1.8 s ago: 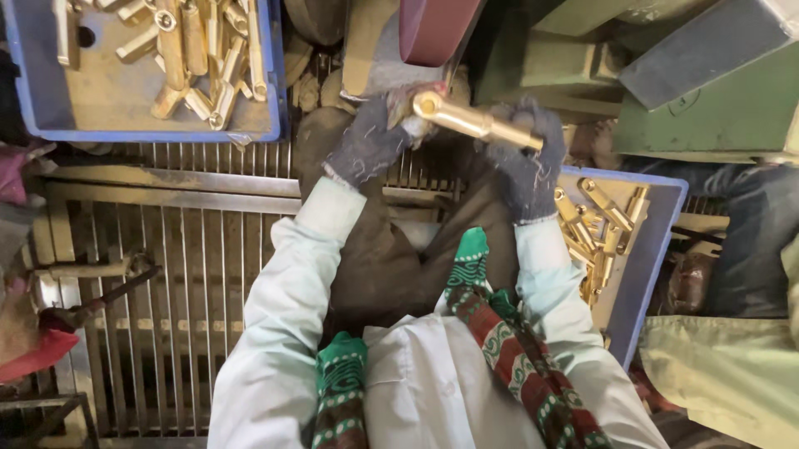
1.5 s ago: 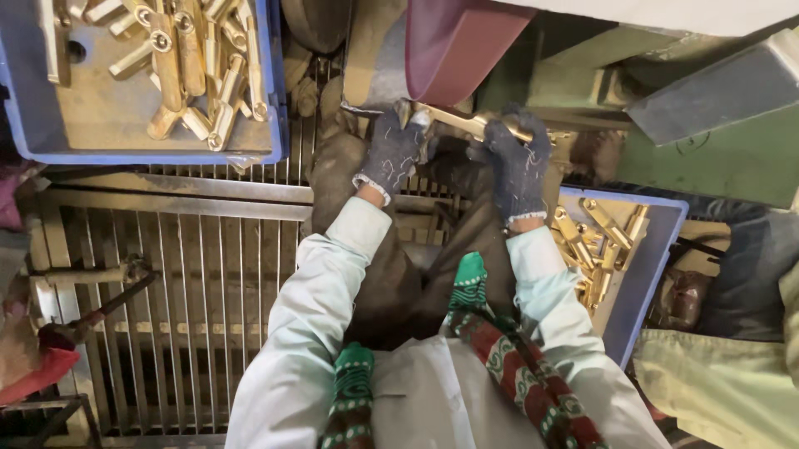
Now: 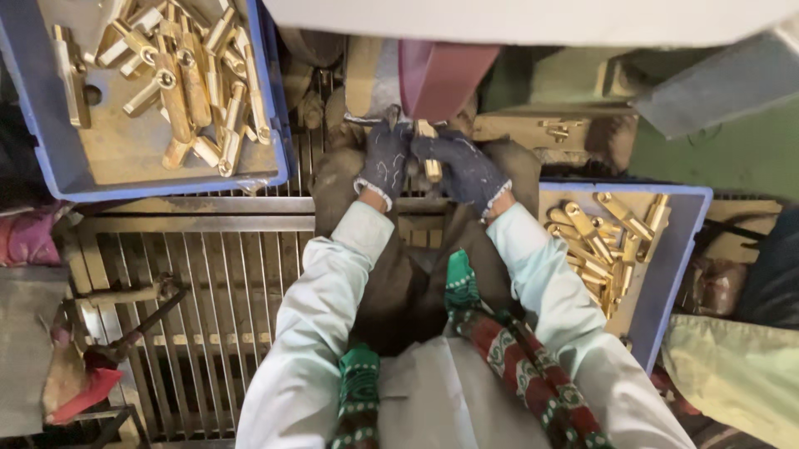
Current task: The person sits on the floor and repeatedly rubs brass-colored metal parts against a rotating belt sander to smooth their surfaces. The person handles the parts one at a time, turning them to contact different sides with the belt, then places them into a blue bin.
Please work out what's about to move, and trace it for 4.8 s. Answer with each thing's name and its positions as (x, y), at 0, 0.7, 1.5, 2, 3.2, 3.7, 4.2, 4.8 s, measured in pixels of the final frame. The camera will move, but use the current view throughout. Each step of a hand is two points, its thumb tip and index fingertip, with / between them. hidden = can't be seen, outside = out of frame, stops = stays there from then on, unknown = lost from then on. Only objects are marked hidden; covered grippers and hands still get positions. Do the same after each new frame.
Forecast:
brass handle part: (428, 147) (432, 186) (436, 145) (211, 148) (210, 53) stops
brass handle part: hidden hidden hidden hidden (473, 228) (429, 108) (432, 105) (395, 113)
left hand: (407, 135)/(410, 131) (423, 187)/(438, 160) (437, 159)/(442, 140) (152, 146)/(170, 125) (418, 249)/(421, 188) (377, 119)/(373, 116) (389, 108)/(374, 113) (360, 97)/(355, 53)
right hand: (421, 147)/(412, 149) (414, 262)/(418, 212) (427, 167)/(418, 172) (566, 213)/(583, 203) (501, 245)/(509, 208) (462, 104)/(465, 85) (462, 96)/(469, 81) (408, 156)/(411, 136)

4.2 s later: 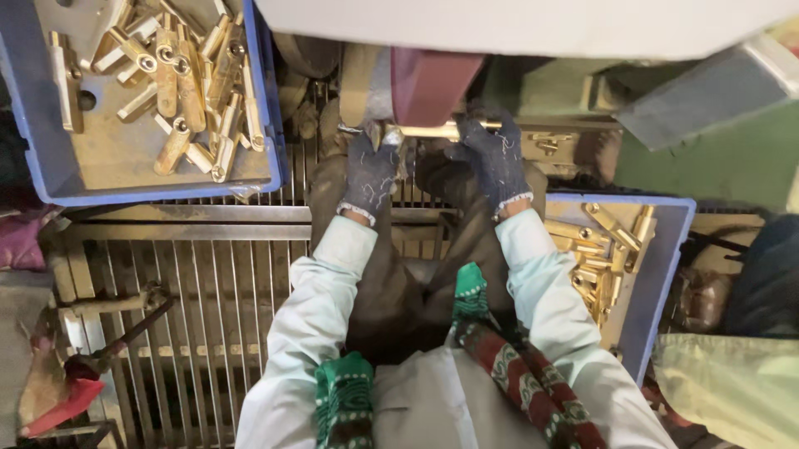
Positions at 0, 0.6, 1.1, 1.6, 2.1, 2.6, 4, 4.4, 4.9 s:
brass handle part: (437, 130) (405, 139) (395, 118) (400, 137) (446, 183) (437, 135) (483, 140) (466, 138) (452, 143)
left hand: (396, 131)/(381, 135) (375, 125)/(371, 84) (369, 79)/(344, 73) (375, 109)/(363, 85) (391, 203)/(386, 155) (390, 142)/(384, 141) (436, 141)/(441, 127) (425, 134)/(420, 132) (415, 136)/(409, 136)
right hand: (466, 124)/(473, 110) (416, 178)/(418, 159) (407, 148)/(407, 154) (409, 174)/(414, 158) (478, 206)/(486, 164) (466, 132)/(473, 111) (515, 155)/(522, 123) (493, 136)/(497, 124) (480, 133)/(492, 122)

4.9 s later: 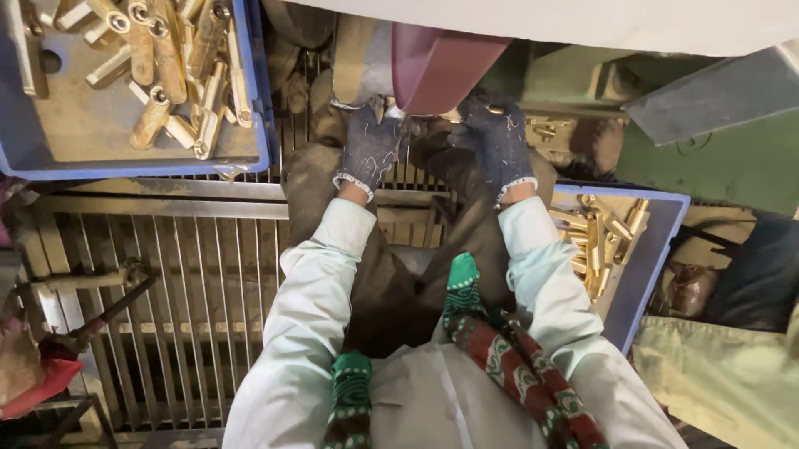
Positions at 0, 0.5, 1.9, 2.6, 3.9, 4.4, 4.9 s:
brass handle part: (439, 115) (443, 115) (412, 161) (428, 208) (358, 184) (136, 139) (113, 90)
left hand: (400, 106)/(395, 107) (396, 105)/(387, 99) (403, 120)/(406, 120) (431, 256)/(448, 200) (329, 156)/(356, 152) (119, 143)/(132, 118) (403, 189)/(400, 151)
right hand: (469, 103)/(482, 92) (463, 104)/(472, 83) (403, 188)/(396, 170) (434, 276)/(418, 230) (398, 262)/(408, 216) (555, 223)/(562, 212) (592, 210)/(563, 210)

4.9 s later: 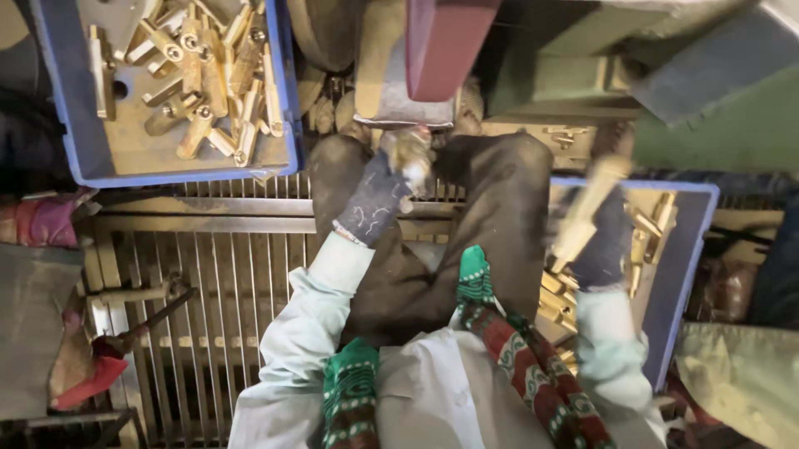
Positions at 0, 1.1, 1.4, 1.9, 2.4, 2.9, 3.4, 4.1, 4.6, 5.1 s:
brass handle part: (584, 215) (433, 97) (442, 103) (414, 113) (399, 86) (399, 93) (442, 112) (444, 109) (444, 100) (486, 125)
left hand: (416, 170)/(414, 139) (394, 99)/(393, 101) (408, 108)/(404, 110) (383, 111)/(380, 77) (373, 53)/(358, 57) (374, 61)/(368, 57) (395, 125)/(389, 88) (398, 106)/(392, 108) (404, 107)/(403, 97) (441, 136)/(441, 105)
right hand: (599, 192)/(571, 196) (463, 85)/(468, 74) (473, 91)/(479, 78) (432, 147)/(440, 115) (408, 120)/(407, 124) (407, 124)/(413, 115) (470, 134)/(483, 99) (463, 92)/(467, 82) (470, 96)/(480, 78) (509, 139)/(525, 101)

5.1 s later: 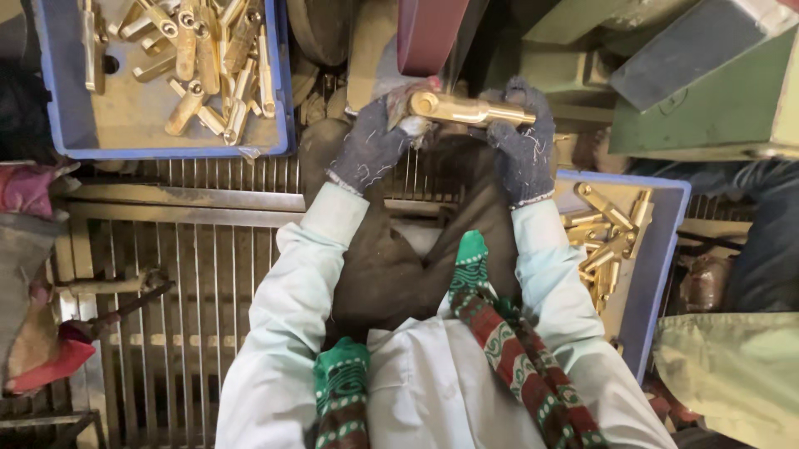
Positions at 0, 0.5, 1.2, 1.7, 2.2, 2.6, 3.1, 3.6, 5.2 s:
brass handle part: (472, 111) (460, 105) (445, 101) (438, 109) (438, 150) (418, 128) (418, 147) (432, 166) (226, 108)
left hand: (427, 120)/(428, 90) (423, 94)/(419, 96) (404, 98)/(394, 95) (397, 98)/(377, 90) (408, 153)/(407, 103) (415, 101)/(417, 93) (400, 122)/(405, 111) (431, 169)/(430, 136) (203, 107)/(193, 97)
right hand: (494, 126)/(511, 89) (488, 95)/(495, 84) (475, 90)/(490, 75) (451, 102)/(467, 71) (442, 185)/(456, 135) (407, 176)/(409, 137) (410, 141)/(402, 141) (421, 215)/(430, 177) (532, 203)/(552, 188)

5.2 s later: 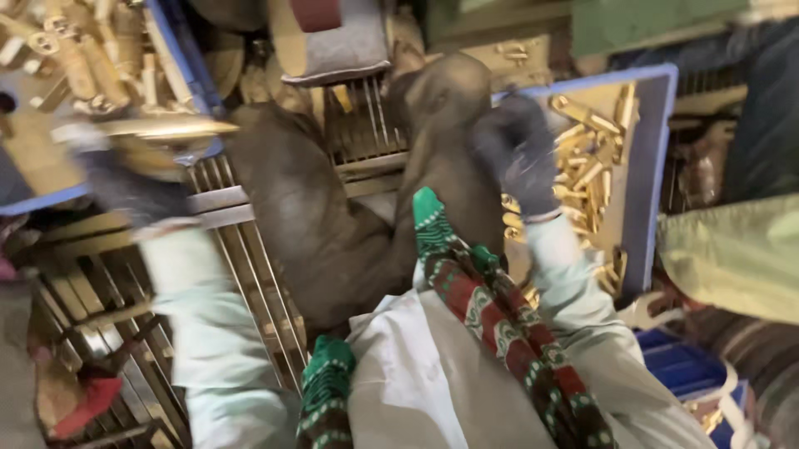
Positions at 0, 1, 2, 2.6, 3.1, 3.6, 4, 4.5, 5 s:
brass handle part: (152, 128) (21, 102) stops
brass handle part: hidden hidden (408, 131) (341, 44) (357, 48) (325, 76) (296, 32) (302, 44) (333, 56)
left hand: (114, 138)/(101, 130) (211, 145)/(227, 106) (363, 145)/(364, 101) (301, 69)/(305, 70) (324, 69)/(322, 72) (278, 89)/(264, 47) outside (267, 15)/(255, 23) (275, 76)/(271, 34)
right hand: (479, 147)/(496, 125) (504, 153)/(515, 130) (440, 161)/(441, 117) (369, 25)/(370, 8) (378, 26)/(383, 12) (354, 102)/(355, 59) (313, 71)/(314, 67) (309, 69)/(321, 73) (363, 90)/(367, 50)

